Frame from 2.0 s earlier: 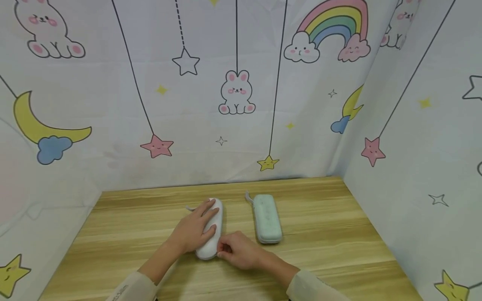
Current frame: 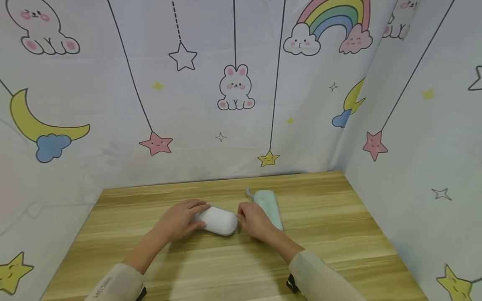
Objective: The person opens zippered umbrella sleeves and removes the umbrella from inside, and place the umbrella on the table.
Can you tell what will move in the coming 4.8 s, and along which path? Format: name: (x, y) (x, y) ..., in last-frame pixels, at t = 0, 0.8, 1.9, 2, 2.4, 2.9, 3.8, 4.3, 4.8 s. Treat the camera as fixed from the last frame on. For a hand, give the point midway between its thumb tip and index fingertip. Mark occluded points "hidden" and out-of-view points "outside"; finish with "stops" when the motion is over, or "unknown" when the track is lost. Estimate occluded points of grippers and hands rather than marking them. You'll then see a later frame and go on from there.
right hand: (235, 215) (237, 219) (236, 225) (235, 225) (235, 227) (233, 230) (228, 234) stops

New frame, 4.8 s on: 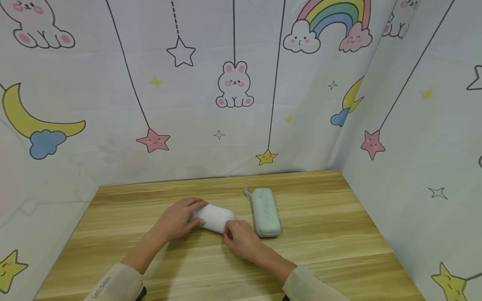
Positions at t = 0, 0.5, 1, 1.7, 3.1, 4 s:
white zippered umbrella case: (212, 217) (211, 216) (206, 216) (207, 227) stops
left hand: (203, 211) (201, 211) (195, 215) (205, 224) (216, 217) (215, 217)
right hand: (222, 234) (225, 231) (228, 219) (230, 210) stops

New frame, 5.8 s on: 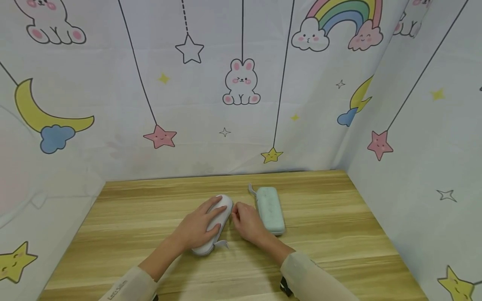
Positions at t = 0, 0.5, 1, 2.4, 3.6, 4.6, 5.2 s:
right hand: (229, 213) (228, 215) (228, 217) (225, 223) (222, 228) (220, 233) (225, 226)

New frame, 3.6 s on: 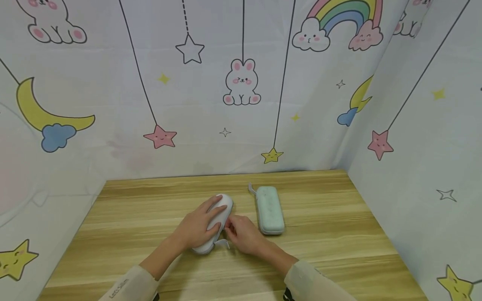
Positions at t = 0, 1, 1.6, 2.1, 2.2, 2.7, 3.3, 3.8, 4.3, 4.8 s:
left hand: (220, 213) (220, 213) (218, 211) (213, 214) (212, 216) (208, 227) (204, 227) (198, 222) (191, 217) (184, 208)
right hand: (222, 227) (220, 232) (225, 225) (224, 207) (223, 203) (219, 198) (221, 197) (222, 198) (222, 202) (221, 212)

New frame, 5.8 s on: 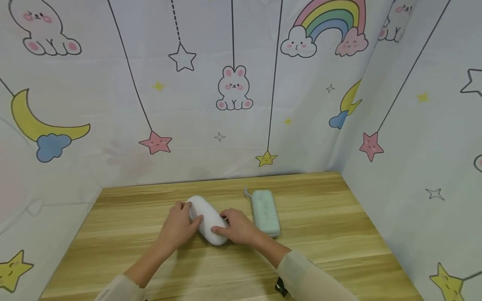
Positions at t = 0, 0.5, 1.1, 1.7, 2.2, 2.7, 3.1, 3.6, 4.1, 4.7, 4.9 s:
white zippered umbrella case: (207, 221) (204, 222) (200, 222) (200, 221) (200, 221) (198, 221) (199, 220) (198, 219) (196, 220) stops
left hand: (192, 209) (197, 207) (202, 206) (201, 207) (200, 209) (199, 209) (198, 209) (196, 206) (193, 205) (188, 205) (187, 205)
right hand: (212, 222) (208, 223) (201, 225) (202, 224) (207, 219) stops

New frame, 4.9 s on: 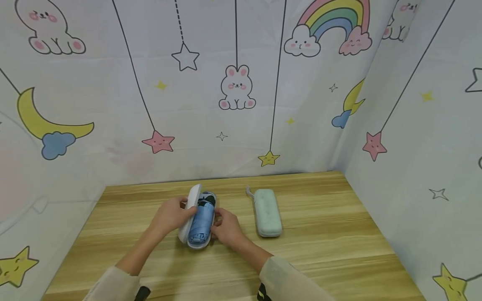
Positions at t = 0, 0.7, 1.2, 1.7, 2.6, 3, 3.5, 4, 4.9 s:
left hand: (189, 204) (184, 204) (178, 205) (171, 207) (163, 215) (163, 217) (164, 212) (167, 207) (168, 208)

